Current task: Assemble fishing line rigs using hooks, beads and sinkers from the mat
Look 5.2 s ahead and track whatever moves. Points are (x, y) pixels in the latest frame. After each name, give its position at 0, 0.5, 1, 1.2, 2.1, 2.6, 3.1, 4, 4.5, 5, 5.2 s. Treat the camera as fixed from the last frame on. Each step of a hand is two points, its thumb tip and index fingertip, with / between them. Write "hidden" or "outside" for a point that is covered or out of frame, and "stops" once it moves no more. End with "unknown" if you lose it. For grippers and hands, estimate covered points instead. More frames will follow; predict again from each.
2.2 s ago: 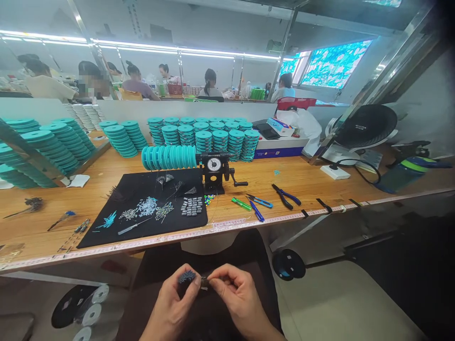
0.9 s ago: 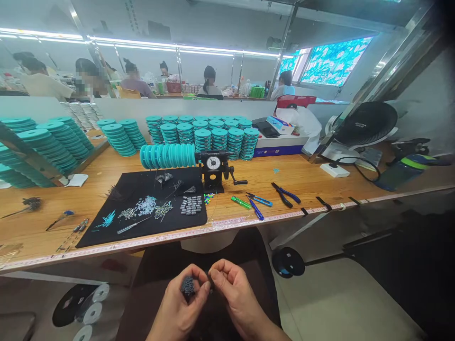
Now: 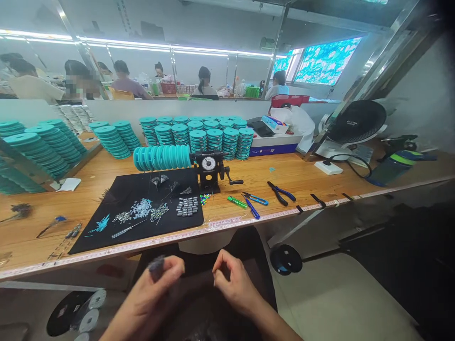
bundle of dark rubber line stoppers: (156, 265) (172, 243) (179, 188) (174, 186) stops
thin fishing line rig: (213, 275) (215, 265) (233, 245) (229, 245) (211, 273) (208, 270) (205, 282) (206, 277) (206, 280) (206, 271) (201, 276)
left hand: (184, 264)/(180, 276) (196, 240)/(189, 250) (189, 201)/(189, 191) (189, 211)/(190, 207) (133, 216)/(137, 220) (151, 226)/(152, 230) (199, 264)/(202, 273) (205, 269)/(205, 281) (203, 268)/(204, 278) (203, 273)/(208, 276) (198, 267)/(200, 280)
right hand: (216, 278)/(215, 278) (218, 261)/(218, 265) (236, 242)/(235, 247) (234, 244)/(234, 250) (210, 267)/(216, 279) (208, 270)/(212, 281) (208, 280)/(214, 289) (207, 282)/(214, 291) (207, 285)/(214, 292) (206, 272)/(209, 283) (201, 277)/(206, 286)

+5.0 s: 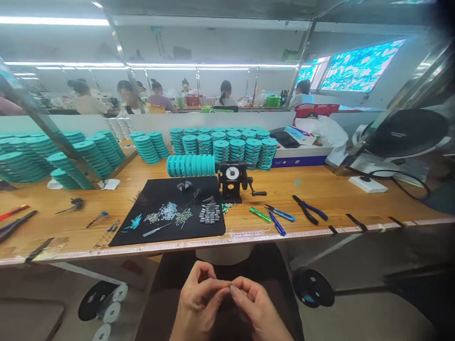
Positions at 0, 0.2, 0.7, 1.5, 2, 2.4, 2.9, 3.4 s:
light blue thread snips: (281, 213) (281, 213) (281, 213) (281, 213) (281, 213) (287, 209) (249, 276) (278, 222)
thin fishing line rig: (230, 285) (225, 289) (221, 282) (233, 281) (233, 287) (233, 292) (233, 298) (236, 295)
left hand: (227, 286)/(231, 291) (223, 279)/(224, 293) (220, 262)/(217, 277) (233, 279)/(228, 292) unknown
right hand: (230, 286)/(231, 298) (224, 290)/(228, 301) (222, 292)/(219, 290) (245, 249)/(244, 257) (287, 213)/(287, 213) (288, 210)/(280, 216) (251, 272)/(251, 297) (275, 224)/(271, 223)

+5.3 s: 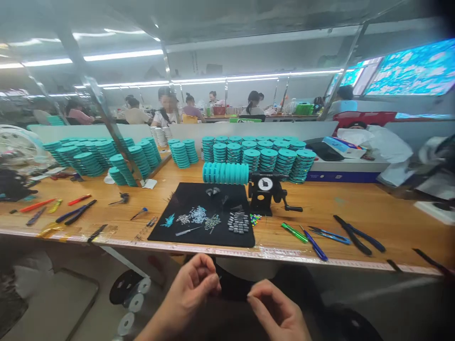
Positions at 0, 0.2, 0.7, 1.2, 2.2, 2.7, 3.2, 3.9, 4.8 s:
thin fishing line rig: (220, 281) (245, 307) (257, 314) (256, 303) (256, 315) stops
small teal tube sleeve: hidden (245, 304) (262, 305) (255, 302) (245, 298) (246, 298) (247, 299) (248, 303) (249, 304)
left hand: (215, 269)/(209, 272) (246, 306)/(237, 305) (256, 313)/(249, 311) (251, 302)/(249, 305) (250, 300)/(243, 293) (251, 302)/(245, 296) (253, 305)/(248, 299) (254, 308)/(250, 303) (255, 309)/(250, 303)

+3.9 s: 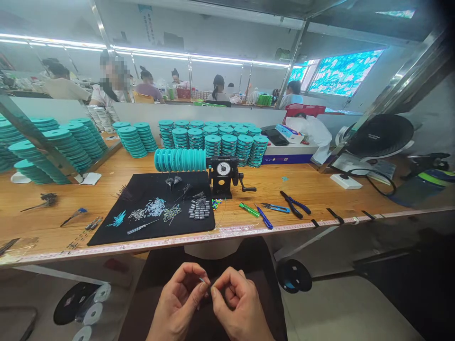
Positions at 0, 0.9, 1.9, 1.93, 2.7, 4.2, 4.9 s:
thin fishing line rig: (210, 285) (211, 285) (209, 283) (209, 283) (215, 270) (214, 286) (214, 289)
small teal tube sleeve: (203, 279) (203, 280) (206, 282) (206, 282) (212, 267) (211, 282) (211, 287)
left hand: (207, 282)/(205, 279) (208, 283)/(205, 279) (202, 284)/(204, 284) (200, 283)/(203, 285) (134, 222)/(136, 225) (184, 258)/(184, 258) (182, 262)/(174, 265)
right hand: (215, 293)/(217, 300) (213, 292)/(216, 300) (211, 279)/(215, 293) (211, 279)/(215, 293) (217, 266)/(221, 282) (220, 286)/(218, 301) (220, 290)/(218, 305)

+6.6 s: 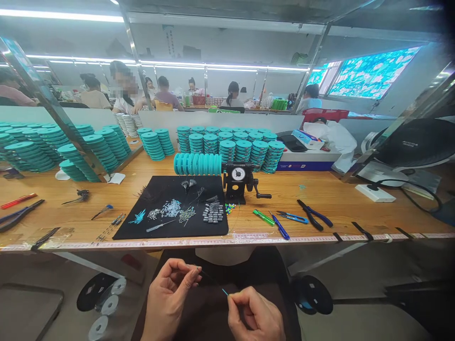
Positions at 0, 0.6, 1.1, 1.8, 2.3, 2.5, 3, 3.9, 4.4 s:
thin fishing line rig: (227, 295) (223, 289) (225, 290) (225, 285) (226, 289) (231, 291) (233, 293) (216, 295) (219, 297)
left hand: (200, 271)/(190, 273) (225, 290)/(213, 294) (225, 293)/(221, 294) (225, 289)/(226, 297) (224, 295)/(222, 311) (230, 290)/(224, 305) (232, 288)/(222, 304) (219, 295)/(212, 310) (220, 296)/(208, 312)
right hand: (234, 296)/(232, 312) (229, 292)/(228, 306) (227, 290)/(230, 303) (228, 286)/(229, 296) (230, 282)/(231, 293) (248, 262)/(245, 272) (244, 278)/(241, 266) (223, 298)/(217, 300) (221, 296)/(219, 299)

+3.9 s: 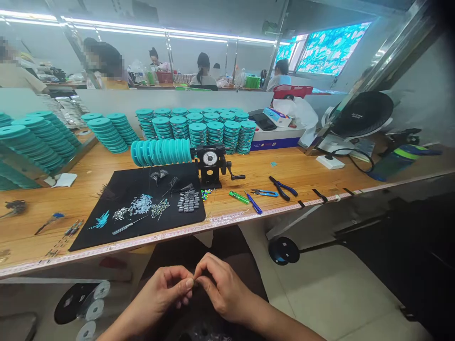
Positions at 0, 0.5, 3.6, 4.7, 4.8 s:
thin fishing line rig: (195, 279) (196, 281) hidden (197, 263) (196, 262)
small teal tube sleeve: (200, 279) (196, 281) hidden (194, 266) (192, 264)
right hand: (201, 280)/(196, 284) (198, 280)/(197, 283) (256, 201)/(255, 198) (207, 231)/(209, 225) (200, 237)/(202, 229)

